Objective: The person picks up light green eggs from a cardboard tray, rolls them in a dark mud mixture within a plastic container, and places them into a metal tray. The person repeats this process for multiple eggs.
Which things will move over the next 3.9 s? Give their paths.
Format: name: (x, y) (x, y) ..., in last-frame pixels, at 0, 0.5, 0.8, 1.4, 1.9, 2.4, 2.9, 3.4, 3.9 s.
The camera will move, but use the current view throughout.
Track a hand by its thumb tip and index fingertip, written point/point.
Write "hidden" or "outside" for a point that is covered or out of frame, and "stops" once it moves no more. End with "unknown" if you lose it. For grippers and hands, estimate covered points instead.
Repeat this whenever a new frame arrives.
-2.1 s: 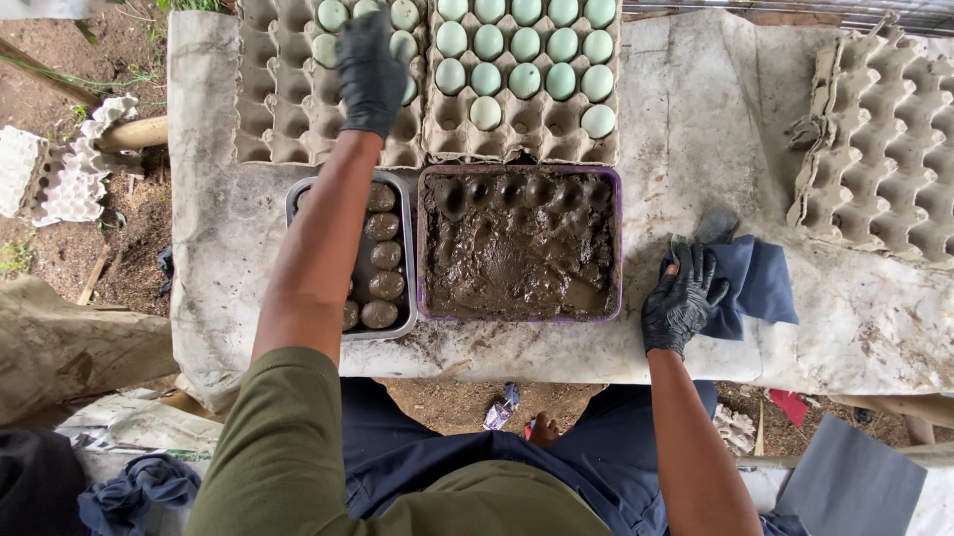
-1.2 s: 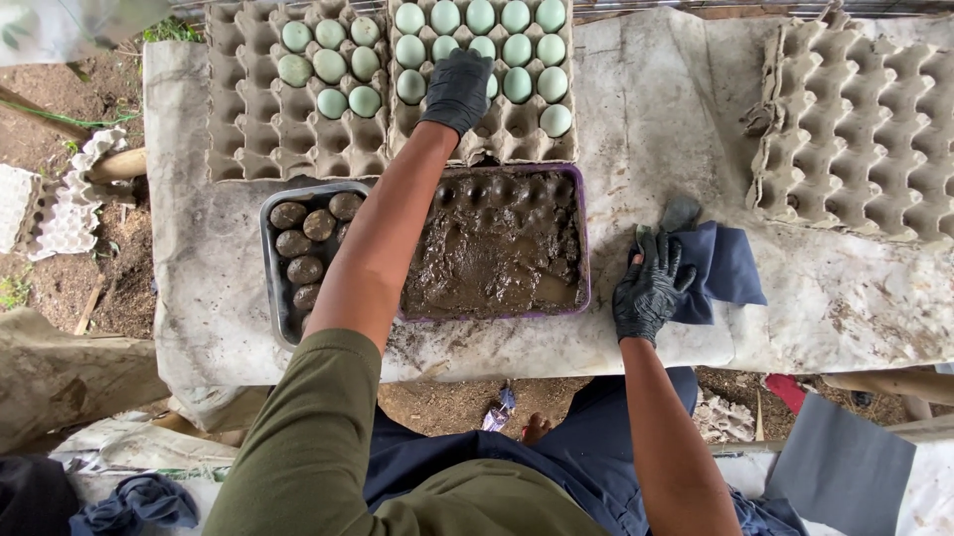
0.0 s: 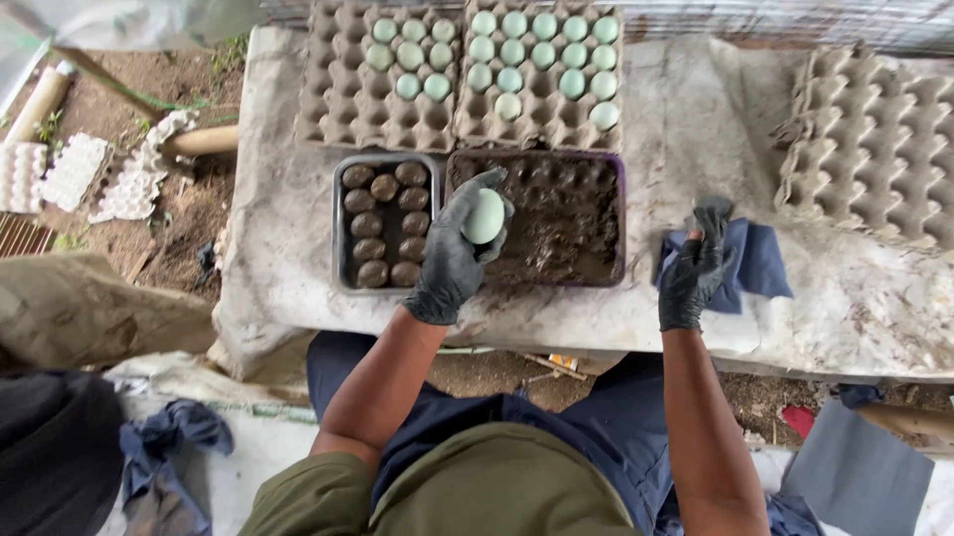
light green egg: (481, 216) (515, 286) (516, 294) (517, 309) (518, 322) (517, 318) (517, 314) (516, 310) hidden
left hand: (476, 191)/(497, 177) (497, 259)/(513, 259) (499, 270)/(515, 272) (502, 280)/(520, 281) (509, 291)/(527, 298) (537, 310)/(552, 310) (515, 283)/(538, 285) (502, 278)/(503, 281) (498, 296)/(510, 293)
right hand: (694, 229)/(701, 213) (518, 329)/(521, 292) (510, 329)/(504, 291) (509, 338)/(502, 294) (518, 343)/(511, 303) (559, 327)/(549, 288) (531, 356)/(524, 314) (527, 355)/(527, 317) (510, 331)/(503, 291)

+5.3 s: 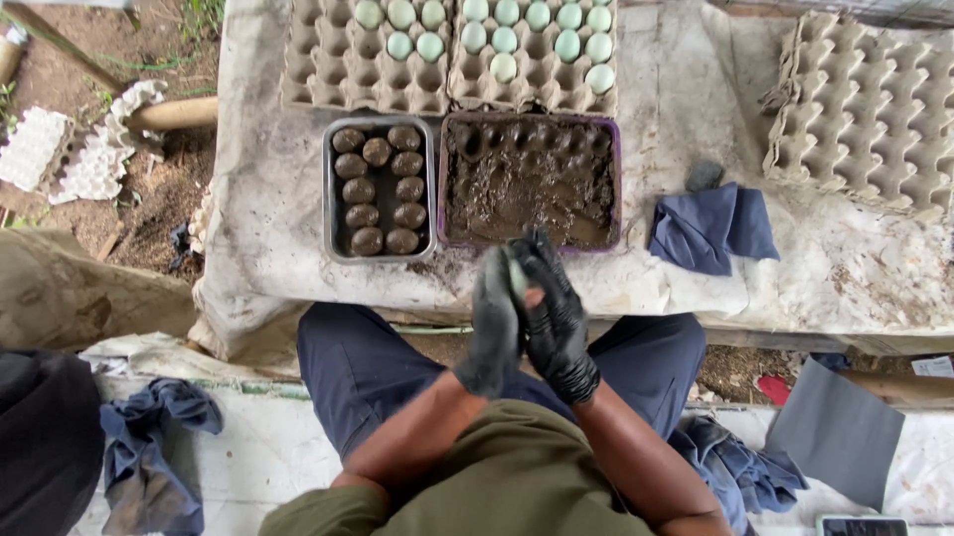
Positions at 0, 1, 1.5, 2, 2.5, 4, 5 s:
light green egg: (516, 277) (506, 256) (508, 254) (510, 251) (503, 235) (508, 249) (506, 257)
small gray sandpaper piece: hidden (511, 258) (513, 236) (515, 214) (558, 233) (525, 277) hidden
left hand: (506, 253)/(516, 245) (486, 228)/(508, 233) (496, 211)/(514, 183) (484, 219)/(490, 177) (469, 189)/(482, 154) (476, 210)/(488, 187) (495, 234)/(490, 194)
right hand: (530, 293)/(520, 255) (523, 285)/(519, 245) (531, 279)/(518, 235) (531, 268)/(530, 232) (567, 267)/(572, 235) (537, 299)/(534, 266) (508, 321)/(499, 265)

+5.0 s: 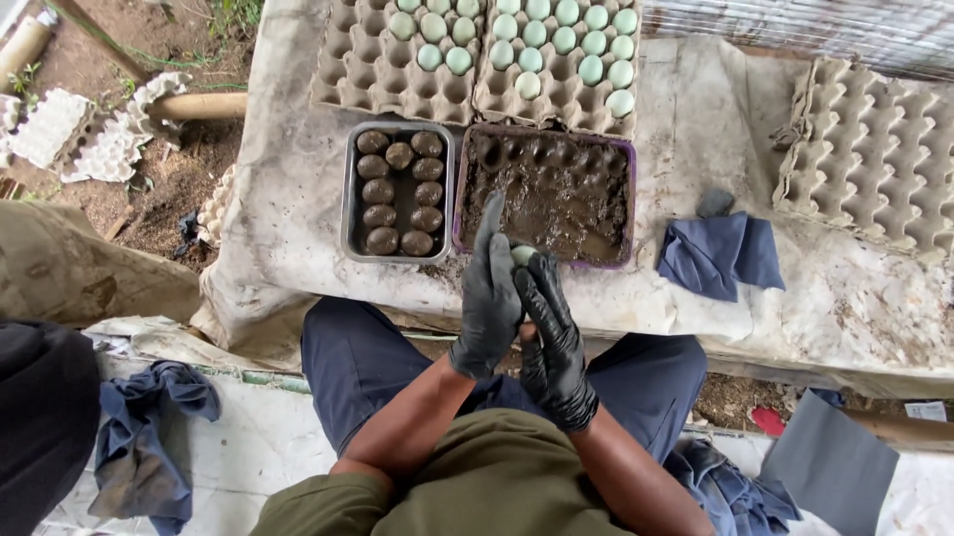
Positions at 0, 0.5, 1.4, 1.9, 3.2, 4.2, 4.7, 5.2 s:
light green egg: (522, 259) (522, 246) (522, 225) hidden (539, 240) (536, 242) (526, 235) (520, 230)
small gray sandpaper piece: hidden hidden (566, 245) hidden (546, 233) hidden hidden (553, 262)
left hand: (514, 235)/(511, 196) (494, 218)/(490, 181) (496, 179)/(529, 185) (525, 218)/(523, 167) (526, 213)/(526, 188) (528, 193)/(547, 204) (517, 206)/(542, 185) (548, 235)/(537, 191)
right hand: (523, 320)/(517, 265) (565, 257)/(541, 243) (552, 273)/(556, 242) (564, 259)/(550, 215) (538, 261)/(551, 222) (565, 279)/(573, 256) (535, 295)/(528, 256) (560, 252)/(547, 221)

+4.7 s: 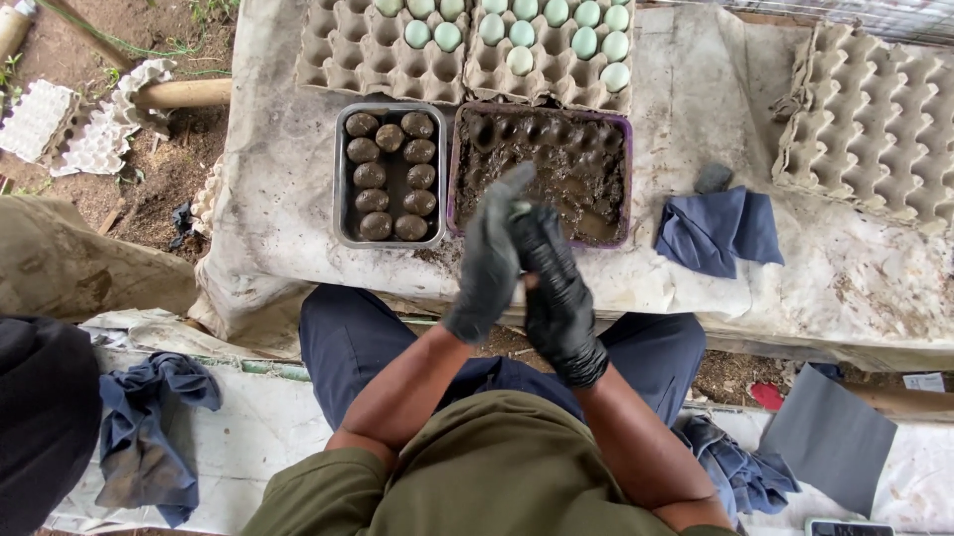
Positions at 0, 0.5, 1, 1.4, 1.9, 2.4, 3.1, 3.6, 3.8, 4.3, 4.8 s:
light green egg: (520, 217) (514, 213) (508, 209) (512, 204) (538, 214) (553, 245) (554, 237) (526, 208) (540, 233) (528, 230) (552, 248)
small gray sandpaper piece: hidden (548, 244) (512, 237) (508, 243) (578, 215) (568, 222) (566, 211) (544, 225) (562, 209) (529, 225) (567, 213)
left hand: (510, 188)/(535, 166) (542, 217)/(530, 172) (483, 159)/(506, 156) (489, 172)/(501, 170) (531, 203)/(534, 177) (568, 251)/(562, 216) (573, 253)/(557, 208) (545, 230)/(519, 173) (558, 266)/(526, 202) (556, 250)/(525, 194) (577, 283)/(550, 217)
right hand: (530, 278)/(523, 239) (554, 234)/(540, 203) (519, 271)/(515, 227) (521, 278)/(518, 236) (586, 227)/(588, 202) (589, 217)/(591, 186) (576, 236)/(572, 202) (544, 261)/(548, 225) (573, 236)/(567, 199) (546, 257)/(537, 213) (577, 246)/(579, 205)

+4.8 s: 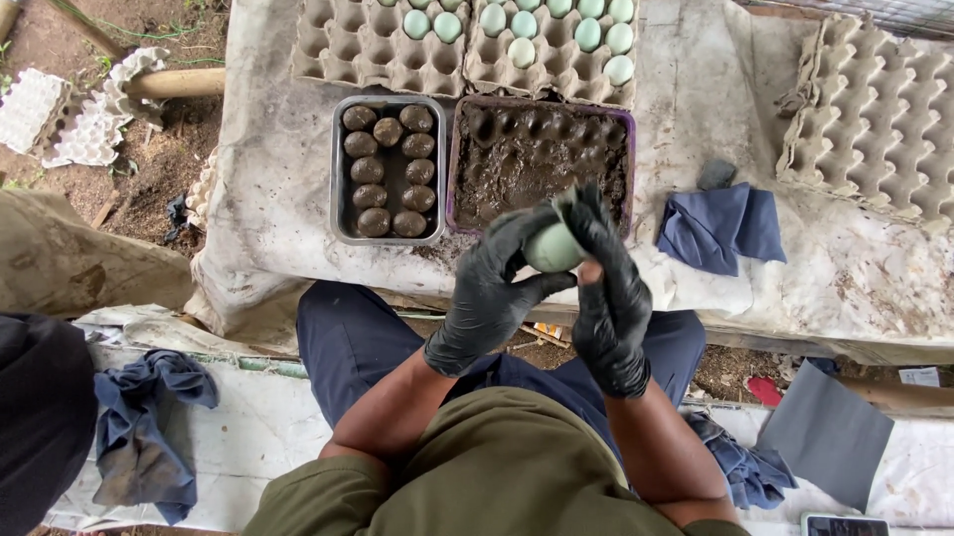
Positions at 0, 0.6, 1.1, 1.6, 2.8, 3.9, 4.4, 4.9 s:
light green egg: (553, 247) (526, 224) (530, 222) (545, 221) (441, 43) (446, 58) stops
small gray sandpaper piece: (569, 213) (541, 218) (563, 244) (558, 266) (681, 196) (678, 194) stops
left hand: (578, 283)/(551, 215) (554, 249)/(522, 195) (544, 248)/(525, 188) (555, 240)/(550, 204) (460, 58)/(438, 20) (436, 64)/(453, 41) (517, 68)/(528, 26) (513, 42)/(525, 43)
right hand: (579, 247)/(581, 205) (549, 265)/(550, 221) (578, 262)/(574, 237) (563, 256)/(554, 246) (694, 206)/(694, 195) (690, 203)/(692, 193) (691, 202)/(688, 189) (690, 199)/(689, 185)

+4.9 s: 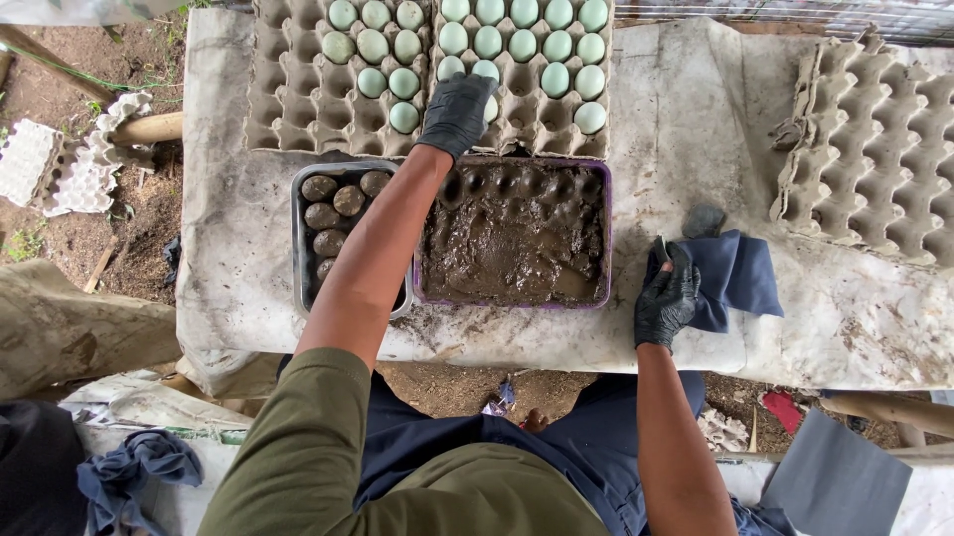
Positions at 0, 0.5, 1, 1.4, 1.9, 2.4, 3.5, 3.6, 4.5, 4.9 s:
pale stained egg: (486, 109) (482, 102) (449, 161) (470, 268) (511, 359) (467, 367) (454, 368) (467, 390) (453, 374) (462, 383)
small gray sandpaper piece: (660, 250) (660, 253) (661, 255) (623, 276) (533, 327) (489, 378) (460, 384) (473, 373) (470, 358) (475, 361)
left hand: (478, 93)/(491, 93) (481, 96)/(482, 87) (447, 149)/(450, 143) (475, 278)/(468, 232) (535, 385)/(511, 320) (496, 389)/(471, 321) (485, 376)/(455, 336) (510, 399)/(472, 353) (488, 379)/(457, 342) (496, 382)/(477, 361)
right hand: (672, 263)/(672, 246) (671, 264)/(666, 247) (670, 257)/(679, 248) (637, 294)/(642, 278) (544, 356)/(548, 323) (480, 421)/(475, 402) (479, 434)/(455, 396) (499, 414)/(473, 370) (498, 424)/(471, 385) (498, 407)/(477, 370)

